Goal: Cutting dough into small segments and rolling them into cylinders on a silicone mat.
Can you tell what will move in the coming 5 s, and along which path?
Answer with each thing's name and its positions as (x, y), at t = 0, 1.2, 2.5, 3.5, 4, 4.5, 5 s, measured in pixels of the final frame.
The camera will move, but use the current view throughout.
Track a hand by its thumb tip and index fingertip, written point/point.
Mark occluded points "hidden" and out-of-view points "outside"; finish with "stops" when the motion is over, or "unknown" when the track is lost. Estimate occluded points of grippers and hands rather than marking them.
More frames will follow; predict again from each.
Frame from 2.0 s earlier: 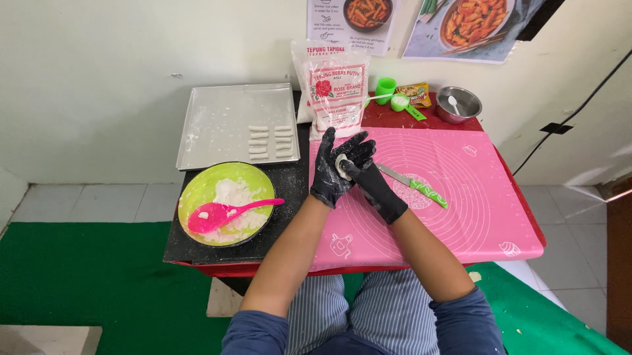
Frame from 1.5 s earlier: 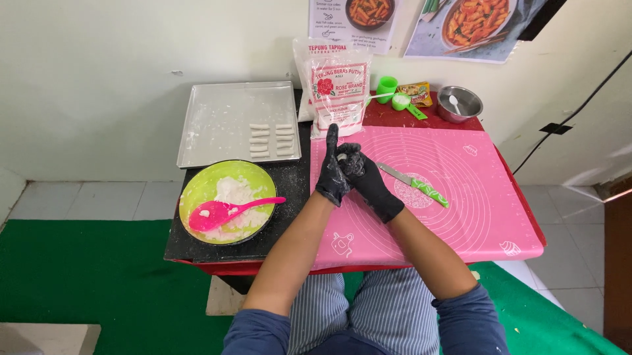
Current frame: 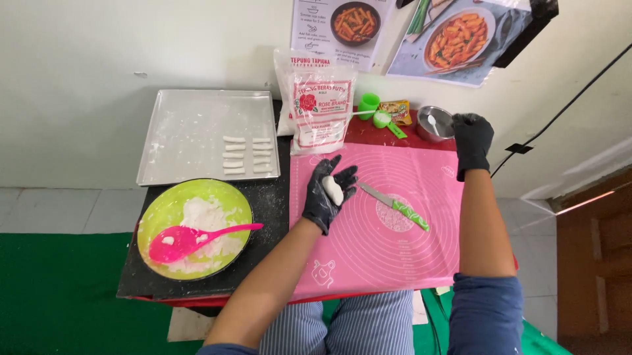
white dough lump: (333, 189) (355, 198) (348, 191) (342, 190) (341, 193) hidden hidden
small white plastic spoon: (433, 123) (437, 119) (430, 115) (358, 187) (356, 190) (451, 122) (448, 132)
left hand: (326, 162)/(340, 155) (351, 168)/(371, 164) (326, 161)/(363, 155) (325, 162)/(351, 153) (333, 164)/(351, 155) (325, 161)/(346, 176) (328, 159)/(325, 188)
right hand: (452, 114)/(456, 118) (442, 130)/(455, 129) (450, 125)/(461, 131) (387, 194)/(393, 196) (394, 196)/(394, 195) (466, 137)/(470, 139) (462, 131)/(470, 135)

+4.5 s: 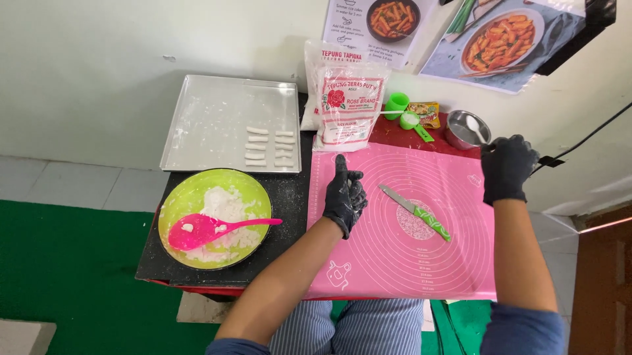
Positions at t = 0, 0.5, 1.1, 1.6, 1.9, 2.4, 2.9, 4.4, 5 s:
white dough lump: hidden hidden (353, 177) (365, 183) (372, 187) (383, 192) hidden (343, 180) (342, 177)
left hand: (339, 159)/(359, 176) (342, 158)/(336, 187) (329, 151)/(355, 155) (380, 167)/(376, 149) (384, 178)/(380, 154) (351, 163)/(346, 145) (362, 169)/(362, 150) (324, 158)/(348, 158) (344, 158)/(348, 150)
right hand: (489, 145)/(493, 148) (485, 139)/(494, 144) (393, 161)/(378, 154) (385, 165)/(363, 164) (381, 167)/(367, 172) (385, 170)/(380, 187) (386, 169)/(380, 198) (417, 173)/(382, 154) (424, 172)/(391, 153)

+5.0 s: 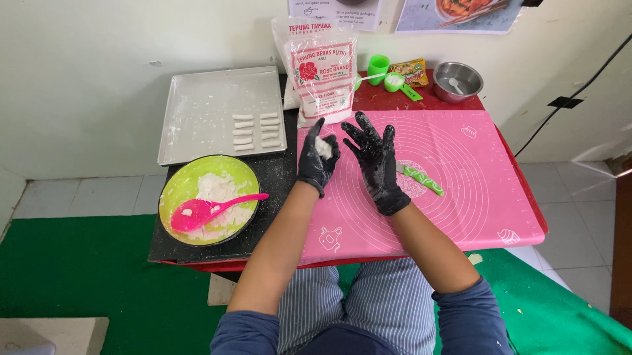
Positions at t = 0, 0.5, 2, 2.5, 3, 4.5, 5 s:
white dough lump: (323, 148) (331, 155) (342, 150) (359, 152) (371, 151) (356, 143) (346, 133)
left hand: (320, 128)/(326, 120) (335, 140)/(331, 116) (310, 124)/(333, 111) (309, 123)/(337, 109) (299, 120)/(335, 107) (313, 122)/(340, 117) (348, 133)/(344, 128)
right hand: (390, 127)/(358, 114) (387, 128)/(358, 117) (347, 138)/(342, 138) (360, 144)/(355, 137) (385, 128)/(371, 143) (377, 124)/(355, 130) (381, 123)/(359, 120)

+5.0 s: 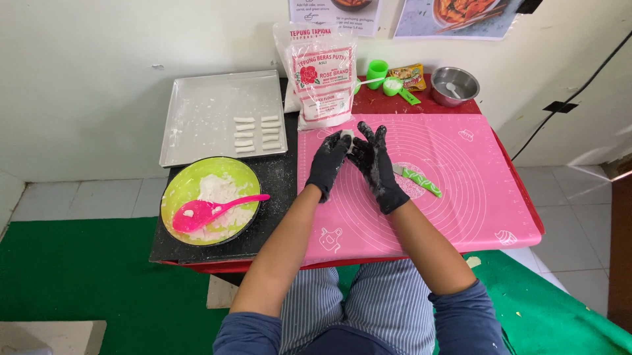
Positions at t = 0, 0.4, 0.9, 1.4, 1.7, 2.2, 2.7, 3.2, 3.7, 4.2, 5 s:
white dough lump: (347, 137) (342, 139) (336, 145) (334, 145) (341, 150) (340, 150) (338, 146) (341, 147) (341, 148) (337, 145) (317, 145)
left hand: (349, 137)/(345, 132) (342, 134)/(339, 132) (332, 133)/(333, 128) (330, 133)/(337, 129) (337, 130)/(352, 128) (334, 136)/(344, 136) (333, 128)/(348, 131) (338, 133)/(352, 135) (341, 131)/(353, 134) (334, 127)/(351, 123) (313, 128)/(318, 147)
right hand: (381, 127)/(359, 124) (376, 129)/(354, 121) (373, 128)/(349, 120) (381, 133)/(357, 126) (358, 134)/(361, 125) (343, 145)/(348, 125) (330, 146)/(332, 138) (333, 152)/(339, 145) (340, 145)/(344, 145) (332, 154)/(339, 144) (363, 126)/(346, 131)

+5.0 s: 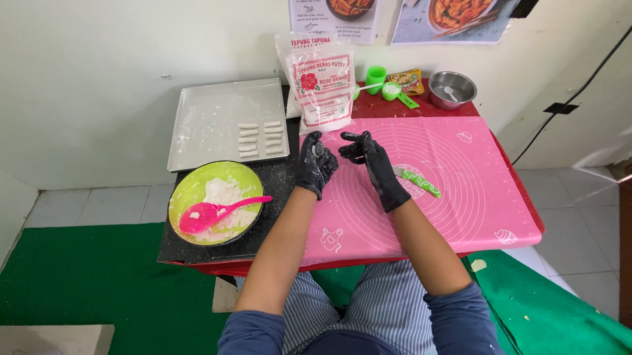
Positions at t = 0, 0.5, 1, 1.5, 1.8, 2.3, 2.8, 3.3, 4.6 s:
white dough lump: (319, 150) (312, 151) (320, 158) (308, 153) (324, 150) (313, 147) (304, 145) (310, 144) (373, 173)
knife with green handle: (408, 176) (408, 176) (408, 176) (408, 176) (408, 176) (408, 176) (408, 176) (403, 178) (465, 172)
left hand: (315, 134)/(320, 152) (310, 133)/(312, 160) (315, 130)/(325, 140) (291, 134)/(308, 149) (300, 128)/(331, 119) (310, 129)/(316, 155) (302, 132)/(305, 156) (304, 130)/(310, 154) (326, 128)/(353, 130)
right hand: (363, 131)/(347, 136) (367, 131)/(346, 136) (370, 131)/(346, 138) (370, 130)/(344, 137) (370, 130)/(348, 137) (370, 130)/(348, 136) (385, 132)/(384, 134) (413, 185)/(417, 174) (367, 179)/(371, 160)

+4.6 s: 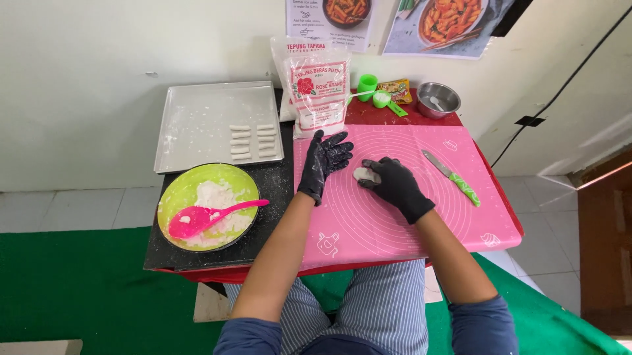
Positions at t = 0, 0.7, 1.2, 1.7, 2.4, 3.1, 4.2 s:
right hand: (360, 181)/(364, 163) (375, 170)/(377, 168) (359, 134)/(371, 117) (358, 158)/(364, 134) (377, 217)/(376, 187) (356, 165)/(357, 144) (376, 213)/(376, 185)

